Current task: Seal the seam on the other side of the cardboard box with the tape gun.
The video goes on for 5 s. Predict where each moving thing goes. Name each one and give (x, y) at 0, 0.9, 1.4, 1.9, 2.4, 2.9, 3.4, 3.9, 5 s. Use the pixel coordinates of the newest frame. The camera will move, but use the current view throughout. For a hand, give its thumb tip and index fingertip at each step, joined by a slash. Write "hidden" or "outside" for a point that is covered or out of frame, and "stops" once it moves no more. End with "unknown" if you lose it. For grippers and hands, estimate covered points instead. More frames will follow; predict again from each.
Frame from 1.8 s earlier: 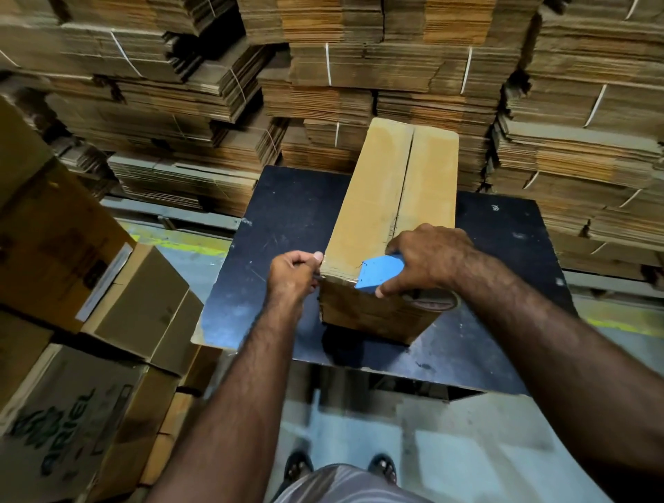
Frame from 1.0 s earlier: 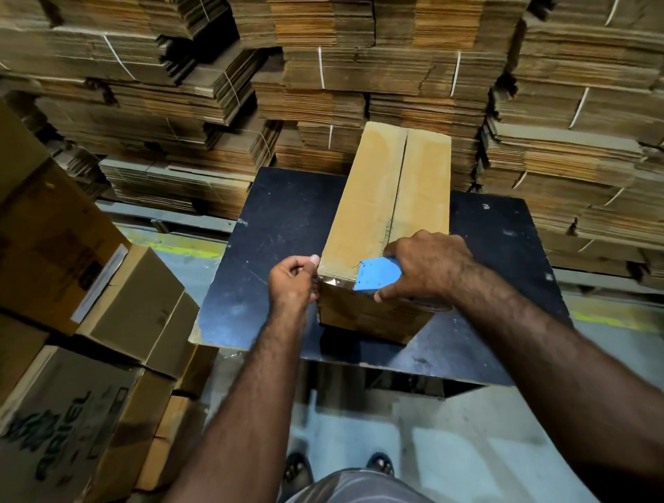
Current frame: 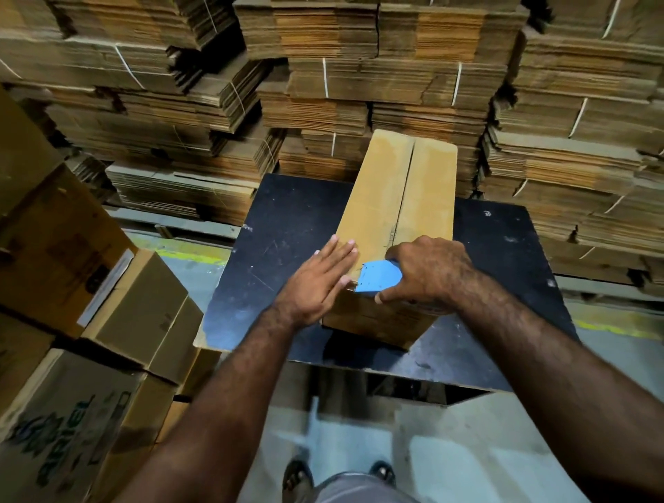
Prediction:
tan cardboard box: (394, 230) (398, 219) (402, 214) (406, 213) (418, 217) (424, 219) (421, 222) (411, 223) (426, 217)
blue tape gun: (398, 283) (419, 282) (447, 283) (473, 288) (482, 295) (503, 303) (509, 307) (525, 312) (522, 333)
left hand: (348, 274)/(354, 246) (365, 272)/(371, 246) (362, 268)/(369, 240) (386, 279)/(395, 249) (380, 304)/(406, 268) (403, 314)/(427, 272) (421, 308)/(429, 273) (407, 311)/(431, 278) (412, 296)/(436, 265)
right hand: (371, 296)/(389, 262) (392, 295)/(393, 257) (420, 292)/(419, 256) (447, 301)/(443, 261) (455, 302)/(448, 262) (476, 313)/(470, 271) (486, 318)/(478, 275) (497, 325)/(493, 281) (502, 341)/(514, 312)

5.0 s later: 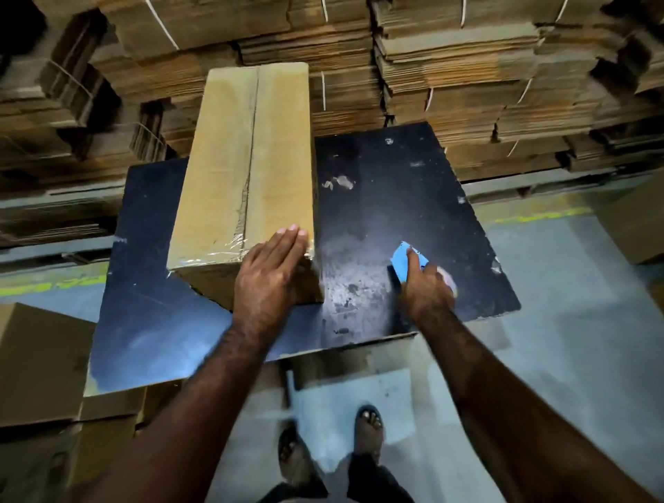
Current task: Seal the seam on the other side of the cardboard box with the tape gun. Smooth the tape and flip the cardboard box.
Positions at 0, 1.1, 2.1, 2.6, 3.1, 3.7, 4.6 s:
tan cardboard box: (249, 187) (218, 200) (203, 198) (201, 200) (214, 199) (224, 199) (227, 196)
left hand: (288, 274)/(299, 233) (158, 271)/(173, 288) (159, 269)/(149, 270) (135, 256)/(151, 228) (174, 280)/(168, 239) (197, 265)/(198, 241) (220, 265)/(226, 237)
right hand: (406, 285)/(414, 250) (166, 252)/(174, 229) (152, 267)/(175, 230) (178, 254)/(196, 225) (198, 263)/(213, 228) (208, 263)/(214, 241) (262, 263)/(268, 233)

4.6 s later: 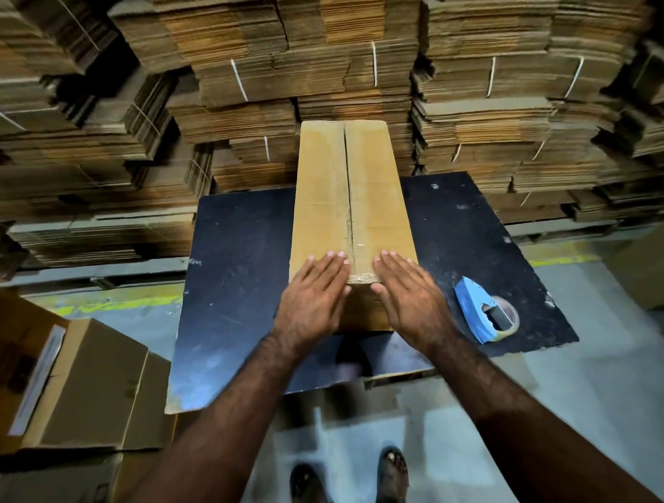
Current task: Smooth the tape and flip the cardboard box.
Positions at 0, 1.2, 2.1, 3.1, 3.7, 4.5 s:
tan cardboard box: (351, 223) (354, 222) (350, 220) (348, 217) (341, 248) (280, 267)
left hand: (343, 282)/(345, 259) (411, 283)/(403, 253) (419, 279)/(406, 256) (414, 300)/(400, 258) (398, 278)/(372, 275) (249, 274)/(218, 264)
right hand: (377, 283)/(380, 257) (419, 290)/(419, 250) (416, 267)/(417, 268) (420, 258)/(417, 246) (398, 253)/(392, 250) (256, 215)/(261, 186)

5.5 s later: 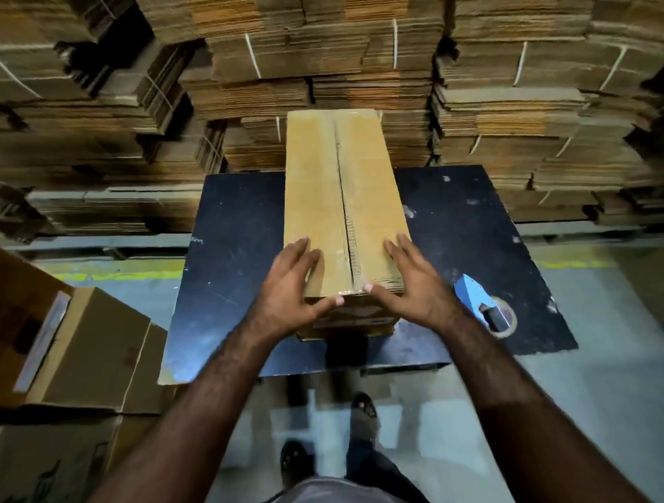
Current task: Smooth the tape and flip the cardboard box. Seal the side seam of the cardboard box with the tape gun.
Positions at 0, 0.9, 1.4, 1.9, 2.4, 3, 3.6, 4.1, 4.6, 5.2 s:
blue tape gun: (485, 308) (487, 305) (473, 280) (436, 321) (360, 333) (396, 283) (367, 281) (348, 283) (336, 279) (347, 280)
left hand: (342, 300)/(314, 253) (387, 310)/(392, 274) (381, 320)/(393, 272) (366, 257)/(383, 286) (322, 296)/(329, 307) (321, 266)/(324, 274) (277, 281)/(281, 290) (274, 284)/(281, 294) (268, 287)/(255, 281) (285, 280)/(293, 259)
right hand: (367, 286)/(388, 239) (477, 327)/(492, 306) (485, 305)/(487, 266) (447, 328)/(428, 306) (347, 373)/(366, 310) (392, 320)/(391, 251) (358, 309)/(352, 255) (328, 305)/(335, 259) (309, 296)/(322, 256) (328, 300)/(321, 253)

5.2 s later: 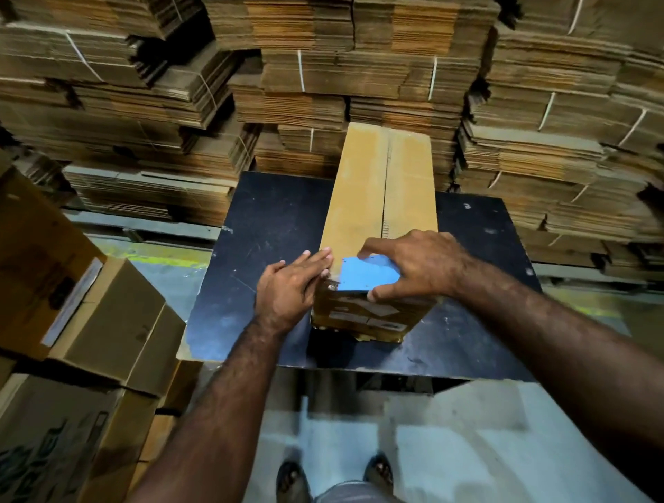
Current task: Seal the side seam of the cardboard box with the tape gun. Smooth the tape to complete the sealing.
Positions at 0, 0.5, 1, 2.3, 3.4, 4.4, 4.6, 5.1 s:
blue tape gun: (382, 278) (402, 279) (398, 279) (456, 289) (472, 299) (496, 331) (501, 322) (500, 329)
left hand: (321, 271)/(329, 254) (340, 291)/(347, 262) (326, 283)/(331, 255) (375, 290)/(380, 258) (401, 302)/(414, 273) (413, 298)/(433, 269) (418, 304)/(433, 271) (303, 287)/(315, 298)
right hand: (366, 291)/(361, 250) (382, 289)/(379, 252) (384, 289)/(382, 254) (456, 297)/(447, 259) (477, 311)/(467, 273) (482, 320)/(491, 319) (492, 332)/(488, 320) (371, 261)/(364, 246)

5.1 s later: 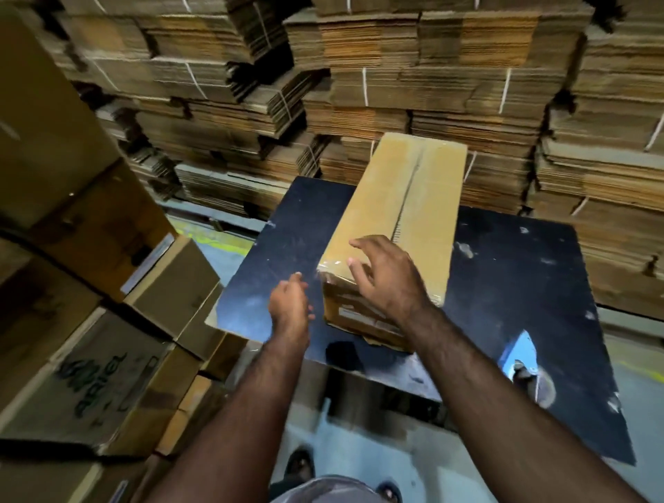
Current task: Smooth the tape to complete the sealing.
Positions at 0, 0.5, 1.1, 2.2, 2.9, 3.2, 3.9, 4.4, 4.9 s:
tan cardboard box: (394, 236) (379, 225) (376, 222) (394, 220) (395, 223) (400, 224) (408, 233) (410, 232) (415, 232)
left hand: (297, 276)/(307, 288) (314, 267)/(316, 274) (311, 252)/(322, 246) (336, 269)/(347, 241) (364, 268)/(373, 242) (370, 281)/(382, 251) (412, 296)/(412, 258) (451, 297)/(440, 267) (432, 311)/(431, 272)
right hand: (353, 260)/(354, 245) (322, 268)/(334, 245) (328, 277)/(337, 253) (356, 276)/(375, 257) (387, 274)/(407, 257) (396, 287)/(412, 265) (437, 311)/(454, 264) (477, 325)/(481, 280) (438, 300)/(454, 286)

